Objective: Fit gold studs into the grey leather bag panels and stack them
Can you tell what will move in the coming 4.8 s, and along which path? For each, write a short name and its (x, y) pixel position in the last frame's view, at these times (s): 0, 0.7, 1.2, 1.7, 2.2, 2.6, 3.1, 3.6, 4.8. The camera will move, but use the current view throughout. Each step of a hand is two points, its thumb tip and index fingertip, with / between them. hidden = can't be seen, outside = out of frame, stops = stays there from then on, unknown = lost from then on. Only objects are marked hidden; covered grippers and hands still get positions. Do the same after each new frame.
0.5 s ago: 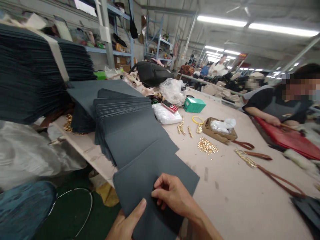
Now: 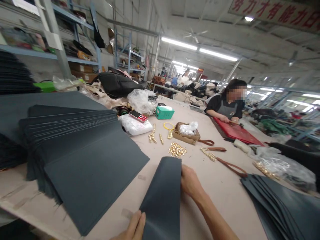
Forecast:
grey leather panel: (164, 200) (162, 215) (153, 228) (148, 228) (156, 220) (163, 220) (287, 239) (260, 216) (260, 216)
gold stud: hidden hidden hidden hidden hidden (143, 211) (206, 186) (315, 213) (315, 213)
right hand: (172, 180)/(171, 181) (184, 163)/(185, 164) (152, 209)/(152, 212) (145, 217)/(142, 226) (143, 219)/(142, 221) (167, 196)/(167, 182) (263, 207)/(254, 187) outside outside

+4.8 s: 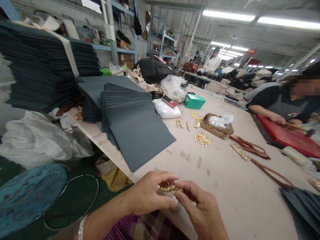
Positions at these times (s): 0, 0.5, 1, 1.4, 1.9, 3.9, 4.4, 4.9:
grey leather panel: (142, 139) (142, 139) (142, 139) (142, 139) (143, 142) (190, 169) (190, 172) (190, 176)
handful of gold studs: (169, 189) (171, 187) (159, 180) (150, 175) (108, 180) hidden hidden hidden
left hand: (175, 206)/(182, 184) (173, 190)/(182, 191) (162, 186)/(166, 189) (151, 181)/(156, 182) (120, 172)/(121, 176) unknown
right hand: (177, 194)/(173, 190) (175, 191)/(170, 185) (164, 181)/(160, 178) (151, 175)/(147, 175) (147, 151)/(142, 155) (207, 153)/(202, 151) (200, 140)/(202, 140) (202, 156)/(200, 158)

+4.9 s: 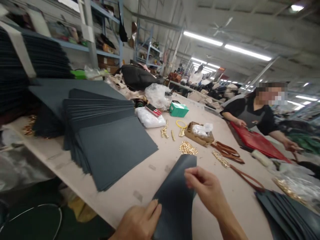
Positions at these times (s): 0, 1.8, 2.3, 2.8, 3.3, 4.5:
grey leather panel: (176, 197) (176, 204) (251, 218) outside stops
grey leather panel: (118, 148) (118, 148) (118, 148) (118, 148) (118, 148) (118, 217)
gold stud: hidden hidden (225, 193) outside stops
right hand: (188, 172)/(186, 174) (178, 191)/(178, 180) (284, 216)/(278, 197) outside (159, 236)/(149, 228) (151, 226)/outside

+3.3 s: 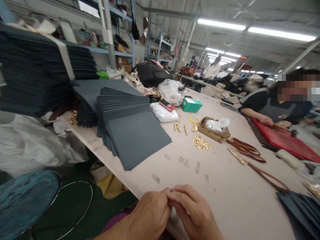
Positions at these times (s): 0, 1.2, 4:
grey leather panel: (139, 137) (153, 185) (202, 190)
left hand: (170, 201)/(176, 207) (130, 198)/(139, 195) (176, 205)/(185, 192)
right hand: (177, 203)/(168, 196) (168, 200)/(165, 210) (235, 159)/(231, 159)

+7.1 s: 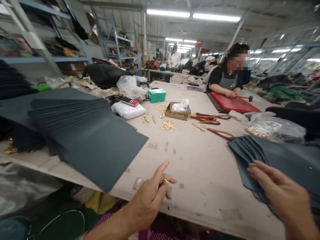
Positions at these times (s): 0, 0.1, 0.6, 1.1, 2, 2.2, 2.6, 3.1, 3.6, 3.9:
grey leather panel: (110, 152) (110, 152) (110, 152) (110, 152) (110, 152) (110, 152) (110, 152) (115, 170) (120, 179) (124, 180)
handful of gold studs: (165, 181) (163, 182) (142, 177) (131, 174) (119, 172) (116, 172) (110, 171) (77, 214) hidden hidden
left hand: (165, 184)/(168, 163) (163, 184)/(165, 161) (141, 184)/(143, 158) (131, 182)/(132, 157) (120, 178)/(122, 156) (116, 179)/(118, 157) (111, 176)/(115, 158) (92, 200)/(98, 202) (99, 190)/(110, 184) (100, 189)/(111, 188)
right hand: (253, 172)/(253, 166) (208, 176)/(206, 171) (146, 179)/(140, 175) (134, 176)/(128, 172) (117, 169)/(113, 170) (115, 171)/(112, 171) (111, 169)/(108, 171) (124, 171)/(120, 179) (117, 181)/(116, 184) (116, 182)/(117, 184)

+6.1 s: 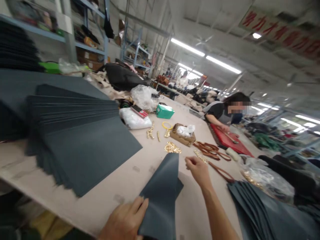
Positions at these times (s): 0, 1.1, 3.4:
grey leather panel: hidden (161, 199) outside
right hand: (183, 161)/(181, 164) (145, 201)/(140, 207) outside

